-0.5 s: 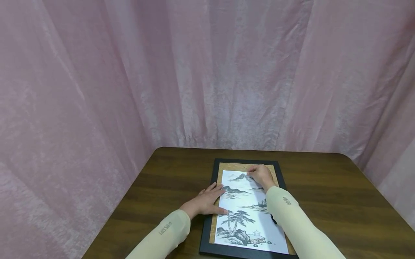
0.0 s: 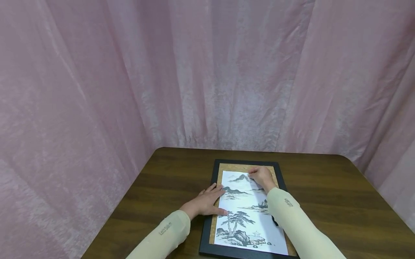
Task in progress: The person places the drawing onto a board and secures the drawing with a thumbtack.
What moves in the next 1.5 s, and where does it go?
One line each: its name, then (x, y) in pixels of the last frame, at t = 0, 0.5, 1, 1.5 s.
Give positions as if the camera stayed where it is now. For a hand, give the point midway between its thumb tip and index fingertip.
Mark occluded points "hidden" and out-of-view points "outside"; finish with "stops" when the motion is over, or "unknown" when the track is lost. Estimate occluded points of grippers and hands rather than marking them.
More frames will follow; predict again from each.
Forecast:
right hand: (247, 174) (247, 174) (247, 174) (269, 167)

